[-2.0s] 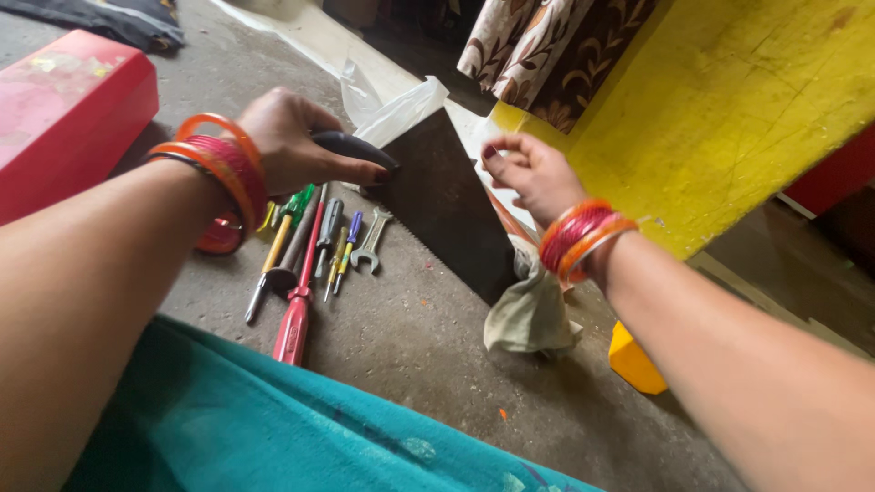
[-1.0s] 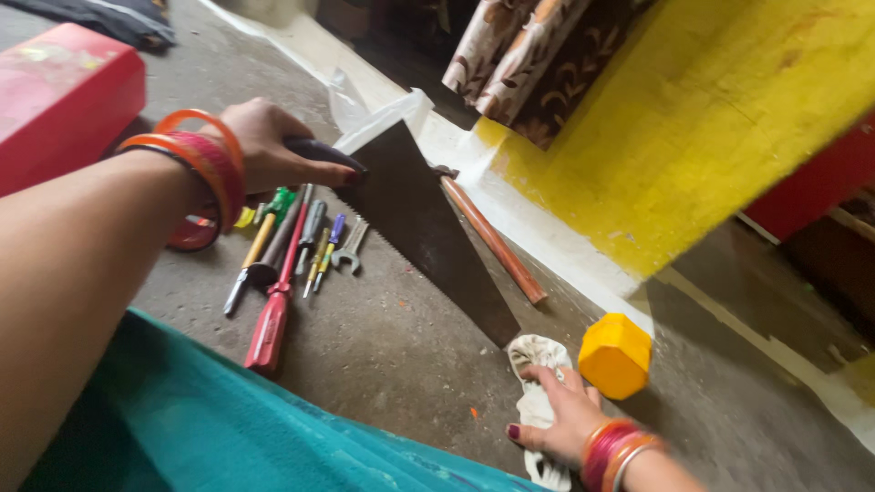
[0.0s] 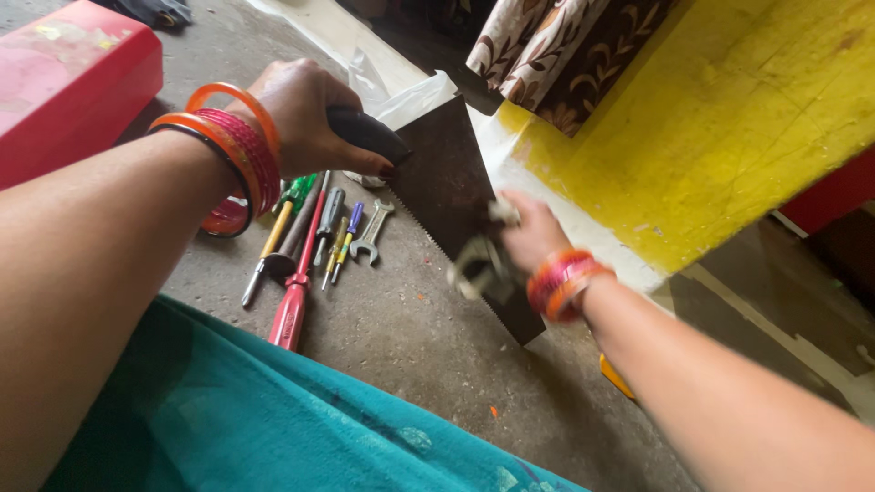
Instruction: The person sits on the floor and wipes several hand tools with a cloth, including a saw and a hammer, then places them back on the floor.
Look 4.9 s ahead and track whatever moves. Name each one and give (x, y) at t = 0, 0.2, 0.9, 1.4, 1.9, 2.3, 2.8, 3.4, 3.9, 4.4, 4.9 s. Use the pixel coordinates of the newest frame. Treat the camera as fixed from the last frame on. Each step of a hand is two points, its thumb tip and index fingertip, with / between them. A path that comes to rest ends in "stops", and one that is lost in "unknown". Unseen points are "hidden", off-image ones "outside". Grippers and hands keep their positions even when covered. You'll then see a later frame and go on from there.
hand saw with dark purple handle: (444, 189) (442, 190) (447, 190) (439, 197) (460, 240) (497, 219) (596, 218) (715, 278) (759, 259) (770, 275) (762, 264)
beige cloth rag: (485, 260) (505, 321) (459, 190) (533, 89) (398, 183) (473, 135) (796, 156) outside outside outside outside
left hand: (382, 171)/(351, 140) (378, 171)/(348, 137) (383, 170)/(350, 138) (367, 176)/(336, 147) (365, 181)/(349, 138) (370, 118)/(345, 98) outside outside outside outside outside
right hand: (510, 234)/(488, 199) (515, 304)/(502, 278) (480, 162)/(470, 128) (567, 60)/(589, 30) (434, 159)/(393, 120) (511, 97)/(471, 55) (761, 112)/(777, 73) (870, 141)/(864, 73) outside outside outside

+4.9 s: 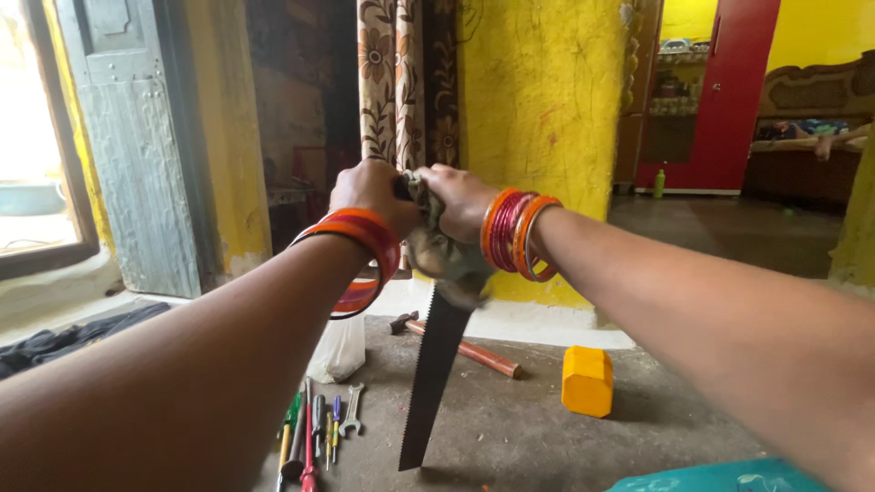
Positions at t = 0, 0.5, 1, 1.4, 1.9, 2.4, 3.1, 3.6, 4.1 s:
hand saw with dark purple handle: (446, 312) (440, 321) (446, 346) (443, 328) (436, 304) (441, 311) (452, 307) (445, 342) (440, 342)
beige cloth rag: (444, 246) (453, 246) (472, 279) (478, 265) (463, 233) (472, 242) (476, 248) (468, 274) (467, 275)
left hand: (426, 205)/(408, 196) (408, 205)/(396, 199) (422, 208)/(414, 199) (427, 208)/(421, 199) (430, 210)/(419, 198) (426, 206)/(424, 197) (440, 200)/(425, 192) (423, 202)/(422, 195) (420, 203)/(417, 196)
right hand: (439, 214)/(417, 190) (434, 218)/(422, 214) (470, 258)/(464, 247) (480, 246)/(474, 240) (461, 214)/(440, 195) (461, 219)/(445, 204) (468, 214)/(452, 204) (481, 251)/(462, 235) (464, 242)/(460, 240)

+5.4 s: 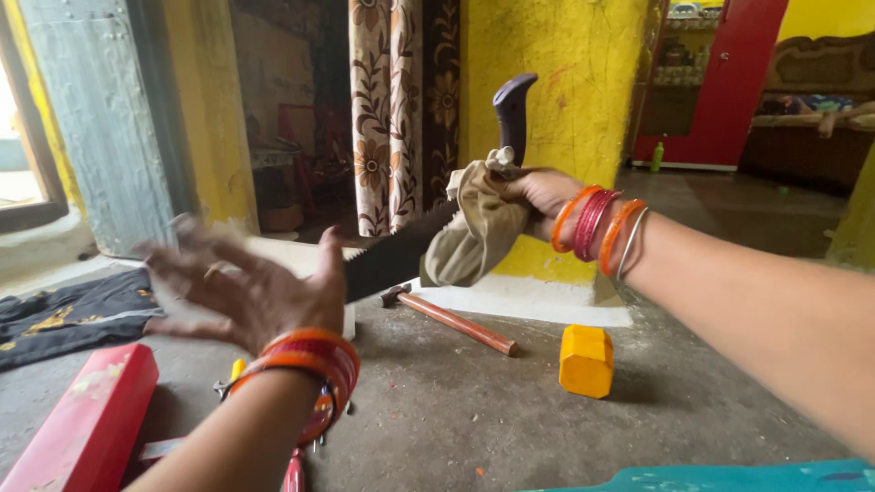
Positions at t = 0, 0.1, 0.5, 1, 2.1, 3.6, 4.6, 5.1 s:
hand saw with dark purple handle: (407, 250) (393, 236) (348, 233) (357, 294) (380, 325) (391, 316) (368, 320) (372, 328)
beige cloth rag: (477, 223) (474, 227) (444, 275) (481, 351) (359, 443) (390, 439) (422, 434) (394, 446)
left hand: (337, 237)/(174, 234) (332, 248)/(154, 283) (316, 178)/(301, 196) (384, 245)/(356, 244) (413, 253)/(384, 220) (414, 250)/(388, 243) (387, 249)/(366, 248) (395, 255)/(374, 251)
right hand: (497, 184)/(487, 183) (496, 191)/(487, 192) (469, 239)/(458, 246) (481, 325)/(474, 320) (393, 400)/(382, 387) (407, 392)/(392, 387) (422, 407)/(400, 390) (408, 409)/(386, 386)

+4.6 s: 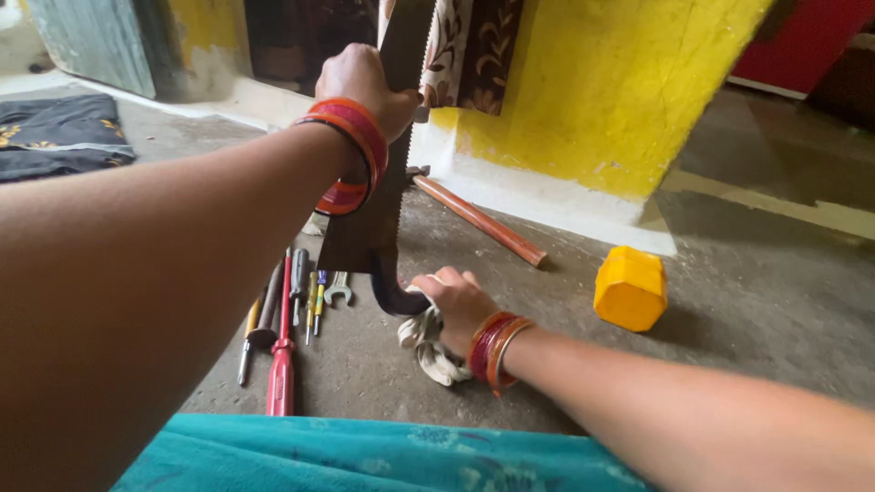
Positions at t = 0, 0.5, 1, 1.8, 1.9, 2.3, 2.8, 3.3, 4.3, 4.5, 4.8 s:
hand saw with dark purple handle: (380, 194) (384, 206) (387, 198) (397, 200) (391, 205) (395, 205) (447, 204) (491, 213) (520, 277) (518, 251) (500, 191)
beige cloth rag: (432, 342) (397, 351) (443, 335) (444, 341) (441, 342) (467, 279) (497, 59) (473, 51) (594, 130) (602, 97) (619, 22)
left hand: (420, 94)/(388, 89) (430, 106)/(399, 96) (424, 104)/(387, 92) (433, 103)/(395, 81) (430, 93)/(401, 80) (405, 15)/(409, 81) (427, 71)/(421, 105) (421, 100)/(450, 124) outside/(495, 122) outside/(483, 72) outside
right hand: (435, 311)/(411, 288) (419, 312)/(394, 281) (442, 318)/(417, 294) (453, 304)/(424, 283) (458, 323)/(435, 293) (495, 218)/(480, 235) outside (477, 30)/(500, 26) (666, 62)/(651, 76) outside/(660, 20) outside

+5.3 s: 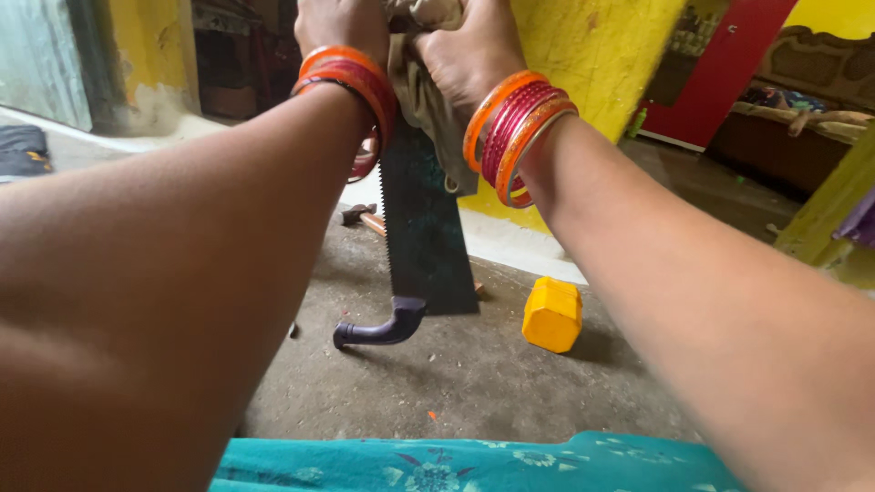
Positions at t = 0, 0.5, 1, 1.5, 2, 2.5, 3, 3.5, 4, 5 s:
hand saw with dark purple handle: (421, 205) (369, 158) (349, 161) (338, 152) (408, 151) (405, 234) (365, 297) (345, 296) (336, 282) (336, 282)
beige cloth rag: (429, 85) (401, 188) (393, 178) (369, 276) (431, 297) (422, 363) (472, 379) (461, 398) (491, 351) (491, 351)
hammer with wooden handle: (375, 225) (375, 225) (375, 225) (375, 225) (375, 225) (375, 225) (375, 225) (375, 225) (375, 225) (395, 248)
left hand: outside/(362, 3) outside/(282, 18) outside/(250, 13) (283, 35)/(248, 41) (373, 253)/(343, 233) (358, 378)/(333, 364) (349, 382)/(315, 377) (330, 373)/(303, 351) (451, 308)/(449, 263) (434, 339)/(420, 308)
right hand: (416, 37)/(413, 11) (389, 170)/(391, 142) (342, 76)/(333, 37) (369, 193)/(378, 175) (429, 197)/(444, 183) (416, 272)/(442, 288) (470, 300)/(495, 311) (441, 400)/(435, 359) (445, 366)/(462, 319) (448, 367)/(466, 329)

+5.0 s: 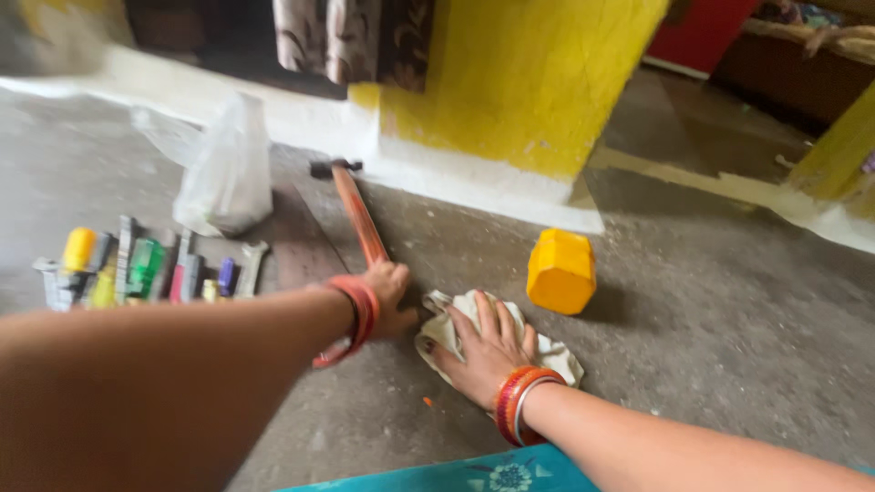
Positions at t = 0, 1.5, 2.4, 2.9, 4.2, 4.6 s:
beige cloth rag: (489, 342) (353, 271) (351, 325) (363, 255) (368, 270) (348, 345)
hammer with wooden handle: (358, 219) (372, 316) (363, 305) (370, 314) (369, 317) (362, 290)
left hand: (419, 315)/(402, 279) (387, 416)/(335, 340) (376, 425)/(339, 345) (377, 426)/(334, 343) (377, 421)/(338, 339) (382, 411)/(357, 367)
right hand: (435, 350)/(455, 304) (357, 270)/(358, 246) (351, 338)/(357, 296) (361, 251)/(359, 233) (358, 277)/(368, 255) (346, 365)/(356, 316)

